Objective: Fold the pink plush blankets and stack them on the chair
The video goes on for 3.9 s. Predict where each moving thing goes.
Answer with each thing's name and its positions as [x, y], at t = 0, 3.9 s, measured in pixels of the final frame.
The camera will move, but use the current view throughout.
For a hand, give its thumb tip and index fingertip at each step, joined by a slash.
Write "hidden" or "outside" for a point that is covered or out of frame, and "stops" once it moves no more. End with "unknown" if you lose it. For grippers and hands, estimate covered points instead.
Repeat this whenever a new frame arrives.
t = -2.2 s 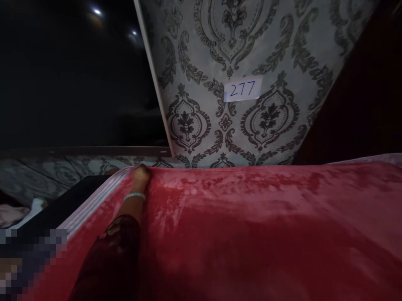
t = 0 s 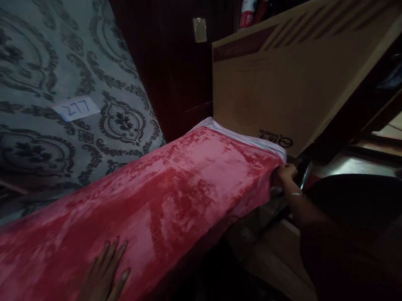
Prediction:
pink plush blanket: [129, 217] [159, 220]
left hand: [121, 270]/[123, 242] outside

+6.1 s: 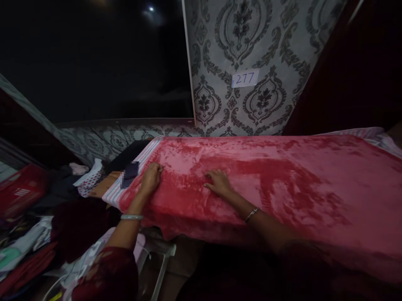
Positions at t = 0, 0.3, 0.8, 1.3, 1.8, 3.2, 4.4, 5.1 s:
pink plush blanket: [264, 184] [262, 183] [259, 180] [259, 180] [259, 180] [258, 184] stops
left hand: [160, 170]/[161, 172] [161, 172]/[162, 175] [174, 176]/[175, 175] [187, 178]/[187, 181] [181, 174]/[185, 175] [185, 183]/[182, 183] [134, 170]/[138, 166] [153, 174]/[155, 171]
right hand: [204, 184]/[204, 176] [208, 179]/[206, 182] [209, 176]/[207, 180] [209, 175]/[208, 179] [210, 176]/[205, 178] [208, 177]/[208, 181] stops

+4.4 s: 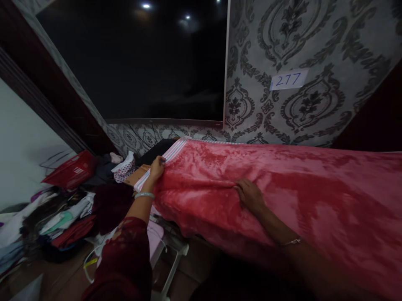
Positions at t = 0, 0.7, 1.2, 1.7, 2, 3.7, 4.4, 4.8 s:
pink plush blanket: [289, 199] [293, 201] [294, 199] [313, 202] [304, 201] [297, 196] [321, 209] [321, 207]
left hand: [162, 164]/[165, 161] [178, 170]/[180, 168] [191, 171]/[190, 174] [204, 169]/[204, 167] [228, 170]/[227, 174] [232, 126]/[225, 133] [301, 179]/[290, 176] [296, 177]/[285, 173]
right hand: [235, 186]/[234, 188] [235, 185]/[233, 187] [238, 180]/[235, 182] [233, 173]/[234, 175] [241, 173]/[239, 170] [352, 149]/[349, 155] [397, 189]/[381, 184] outside

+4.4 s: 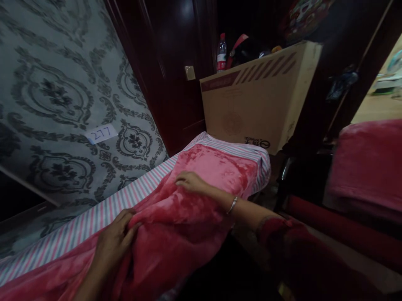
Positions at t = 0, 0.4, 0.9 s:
pink plush blanket: [166, 226] [173, 217] [169, 219]
left hand: [140, 221]/[139, 220] [139, 220]/[137, 219] [128, 219]/[127, 220]
right hand: [181, 182]/[177, 184] [238, 162]/[236, 159] [238, 161]/[237, 160]

